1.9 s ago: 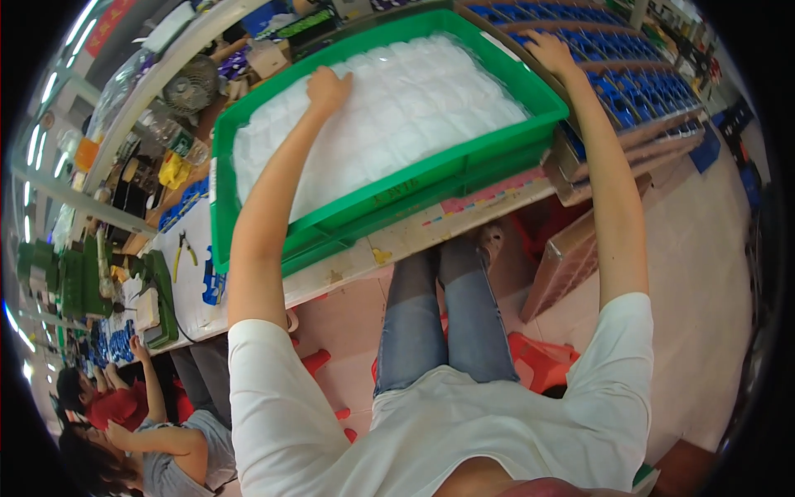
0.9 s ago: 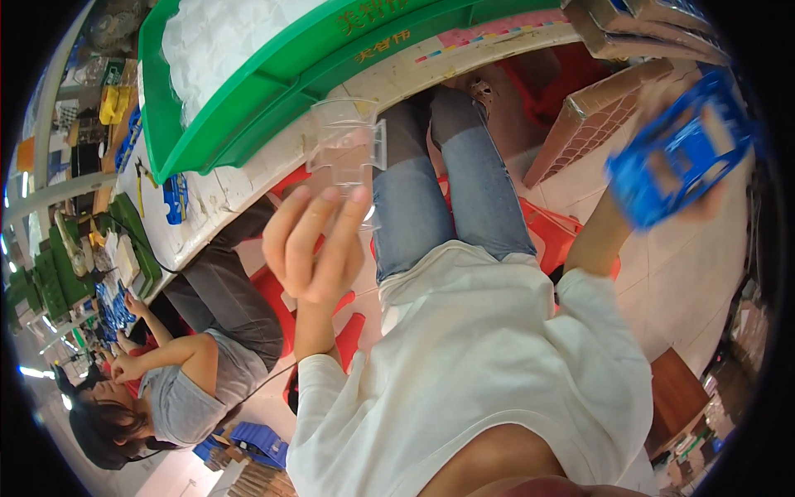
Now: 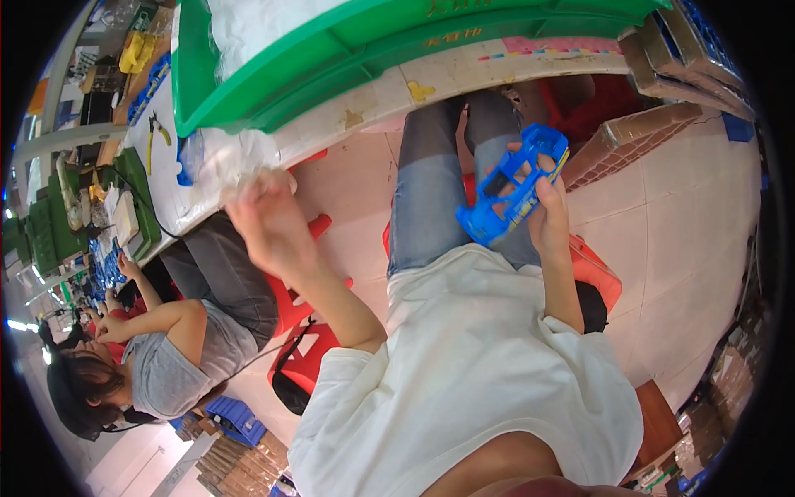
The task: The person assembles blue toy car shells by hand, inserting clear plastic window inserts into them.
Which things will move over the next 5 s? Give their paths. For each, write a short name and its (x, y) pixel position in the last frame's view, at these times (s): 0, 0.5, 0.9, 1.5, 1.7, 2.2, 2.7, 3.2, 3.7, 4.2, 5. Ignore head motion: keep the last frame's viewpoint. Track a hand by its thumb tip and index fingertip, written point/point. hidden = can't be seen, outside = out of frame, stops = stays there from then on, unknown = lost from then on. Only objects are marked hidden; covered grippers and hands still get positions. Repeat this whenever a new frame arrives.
blue toy car shell: (514, 186) (522, 185) (524, 180) (517, 189) (524, 191) (519, 221) (501, 181) (531, 168) (534, 174) stops
clear plastic window insert: (236, 162) (404, 116) (453, 127) (456, 149) (459, 149) (448, 199) (424, 138) (536, 223) (548, 213) (546, 206) (544, 204)
left hand: (248, 187)/(246, 180) (369, 158)/(374, 148) (420, 163)/(432, 160) (419, 163)/(427, 187) (443, 184)/(433, 187) (407, 152)/(417, 161) (416, 184)/(412, 180) (513, 267)/(533, 266) (533, 269)/(554, 268) (530, 265)/(547, 261) (529, 261)/(545, 259)
right hand: (540, 179)/(522, 142) (565, 178)/(507, 133) (569, 180)/(486, 124) (555, 206)/(493, 126) (556, 207)/(500, 125) (548, 249)/(487, 160) (494, 222)/(502, 140) (522, 208)/(589, 158) (505, 214)/(593, 195) (510, 211)/(595, 202) (509, 217)/(601, 209)

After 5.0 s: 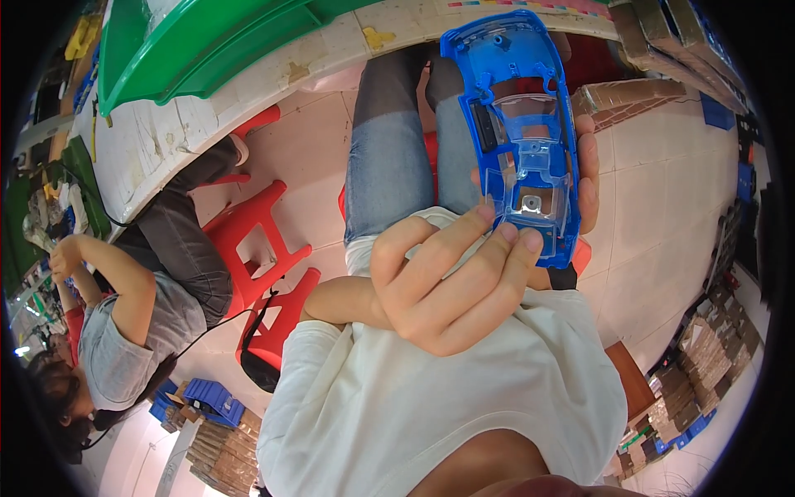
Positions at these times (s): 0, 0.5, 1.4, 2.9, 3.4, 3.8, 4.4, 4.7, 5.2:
blue toy car shell: (518, 137) (529, 135) (539, 134) (432, 109) (444, 112) (450, 116) (442, 115) (445, 114) (438, 110)
clear plastic window insert: (529, 169) (540, 173) (544, 171) (448, 117) (451, 117) (455, 120) (450, 120) (451, 119) (447, 113)
left hand: (508, 236)/(531, 237) (526, 255)/(549, 240) (516, 251)/(557, 232) (430, 91)/(415, 83) (440, 97)/(426, 88) (444, 102)/(441, 89) (438, 97)/(431, 85) (437, 104)/(434, 90) (439, 93)/(440, 80)
right hand: (483, 183)/(595, 179) (509, 178)/(588, 138) (490, 168)/(583, 160) (454, 125)/(460, 105) (461, 105)/(474, 109) (467, 107)/(478, 116) (460, 105)/(478, 117) (462, 104)/(479, 117) (456, 105)/(467, 111)

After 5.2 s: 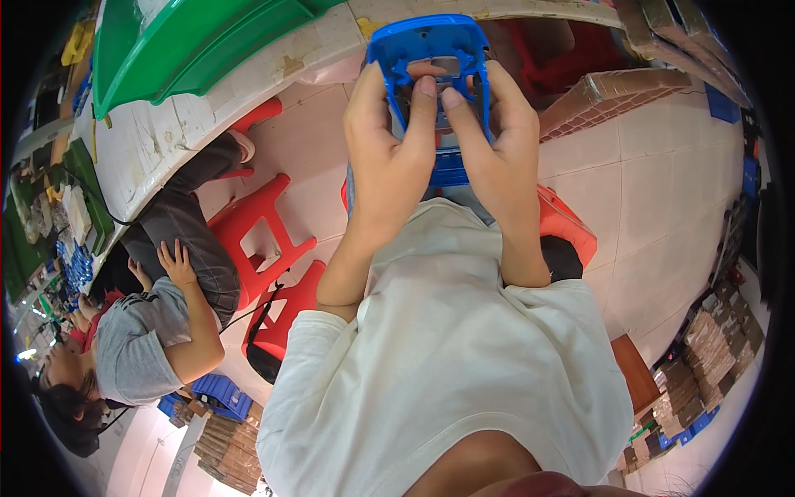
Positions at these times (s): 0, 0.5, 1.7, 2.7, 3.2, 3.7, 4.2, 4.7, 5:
blue toy car shell: (435, 99) (414, 93) (413, 87) (143, 124) (120, 142) (87, 173) hidden hidden hidden
clear plastic window insert: (441, 102) (426, 101) (427, 92) hidden hidden hidden hidden hidden hidden
clear plastic window insert: hidden hidden hidden hidden hidden hidden outside (531, 113) (529, 124)
left hand: (432, 81)/(433, 69) (426, 93)/(420, 71) (422, 87)/(400, 63) (131, 127)/(136, 128) unknown
right hand: (451, 94)/(463, 100) (444, 119)/(445, 109) (441, 120)/(452, 109) unknown

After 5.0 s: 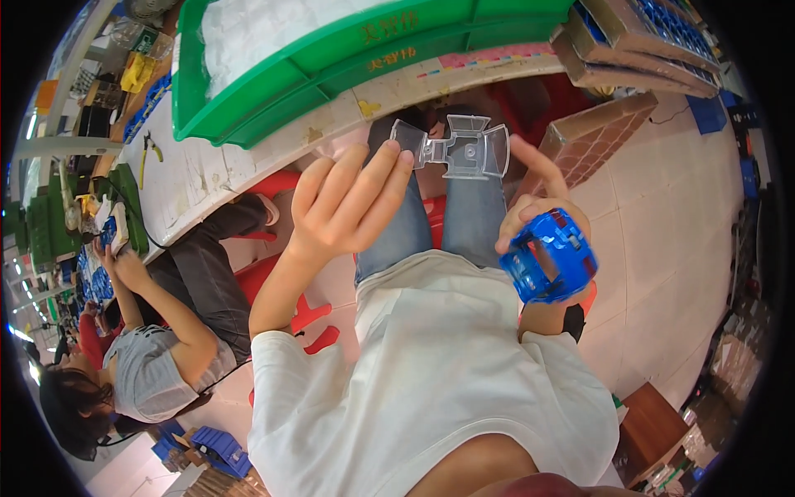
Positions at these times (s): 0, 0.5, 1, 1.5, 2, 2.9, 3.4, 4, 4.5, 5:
blue toy car shell: (550, 256) (535, 221) (465, 224) (441, 231) (422, 215) (450, 175) (469, 188) (525, 195) (519, 188) (493, 160)
clear plastic window insert: (451, 148) (473, 173) (436, 166) (291, 195) (220, 217) (417, 166) (381, 155) (420, 169) (425, 179) (437, 170)
left hand: (387, 161)/(398, 158) (431, 173)/(442, 146) (408, 189)/(426, 161) (358, 212)/(369, 196) (218, 231)/(222, 222) (379, 210)/(383, 198) (340, 197)/(348, 191) (385, 205)/(383, 198) (382, 214)/(383, 205) (414, 220)/(417, 209)
right hand: (562, 308)/(527, 204) (555, 264)/(515, 182) (472, 259)/(455, 194) (456, 264)/(429, 207) (437, 237)/(423, 184) (484, 188)/(495, 139) (499, 208)/(495, 148) (587, 175)/(521, 145) (584, 191)/(517, 117) (479, 193)/(546, 147)

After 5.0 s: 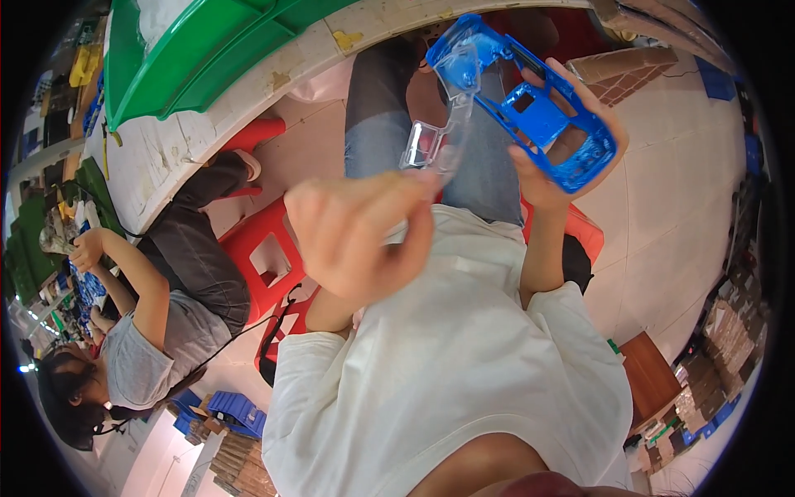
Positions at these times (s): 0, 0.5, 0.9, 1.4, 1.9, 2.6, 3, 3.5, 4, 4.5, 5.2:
blue toy car shell: (524, 108) (514, 112) (516, 116) (527, 120) (521, 128) (484, 136) (421, 101) (432, 101) (424, 105) (415, 105) (409, 108)
clear plastic window insert: (445, 118) (523, 169) (530, 172) (533, 156) (526, 141) (494, 144) (430, 102) (439, 106) (432, 109) (425, 108) (421, 111)
left hand: (414, 187)/(419, 178) (485, 230)/(517, 216) (496, 234)/(534, 228) (504, 217)/(548, 214) (513, 212)/(546, 202) (461, 123)/(426, 69) (401, 76)/(384, 66) (425, 90)/(411, 82) (423, 93)/(410, 82) (406, 92)/(396, 81) (408, 95)/(400, 85)
right hand: (501, 148)/(593, 98) (491, 159)/(577, 137) (497, 168)/(570, 146) (504, 173)/(591, 154) (500, 183)/(576, 158) (568, 190)/(536, 96) (447, 140)/(452, 93) (447, 92)/(463, 107) (444, 98)/(462, 110) (442, 119)/(442, 107) (445, 126)/(442, 103)

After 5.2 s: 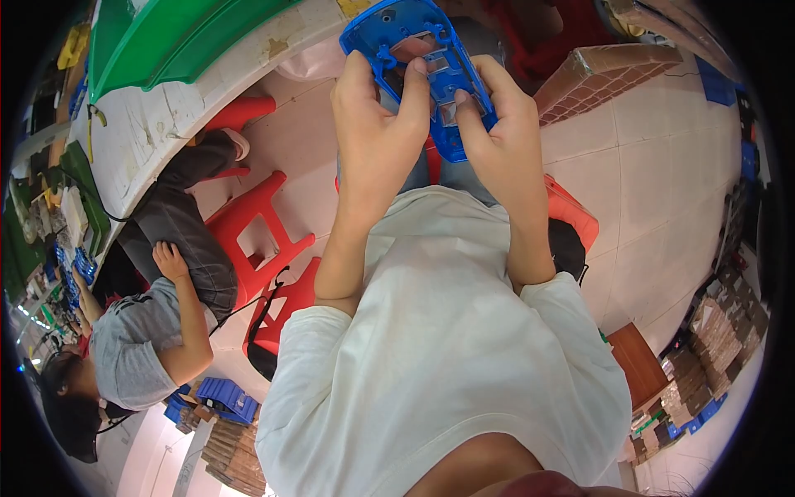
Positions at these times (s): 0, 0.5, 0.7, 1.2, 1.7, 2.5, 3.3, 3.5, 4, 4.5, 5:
blue toy car shell: (422, 78) (464, 146) (476, 151) (483, 160) (498, 135) (507, 146) (515, 158) (515, 161) (365, 118) (114, 166) (105, 158)
clear plastic window insert: (436, 82) (464, 140) (478, 150) (491, 159) (496, 138) (511, 147) (521, 165) (520, 173) hidden hidden hidden
left hand: (423, 64)/(415, 52) (439, 126)/(437, 74) (363, 109)/(357, 106) (474, 368)/(509, 298) (490, 362)/(511, 231) (418, 383)/(479, 270) (349, 392)/(383, 277) (371, 365)/(416, 229) (368, 162)/(351, 98) (133, 149)/(114, 161) unknown
right hand: (460, 99)/(458, 75) (497, 96)/(512, 74) (500, 105)/(531, 87) (504, 113)/(547, 95) (512, 108)/(548, 92) (533, 103)/(575, 90) (543, 114)/(587, 111) (534, 114)/(590, 115) (428, 122)/(412, 87) unknown

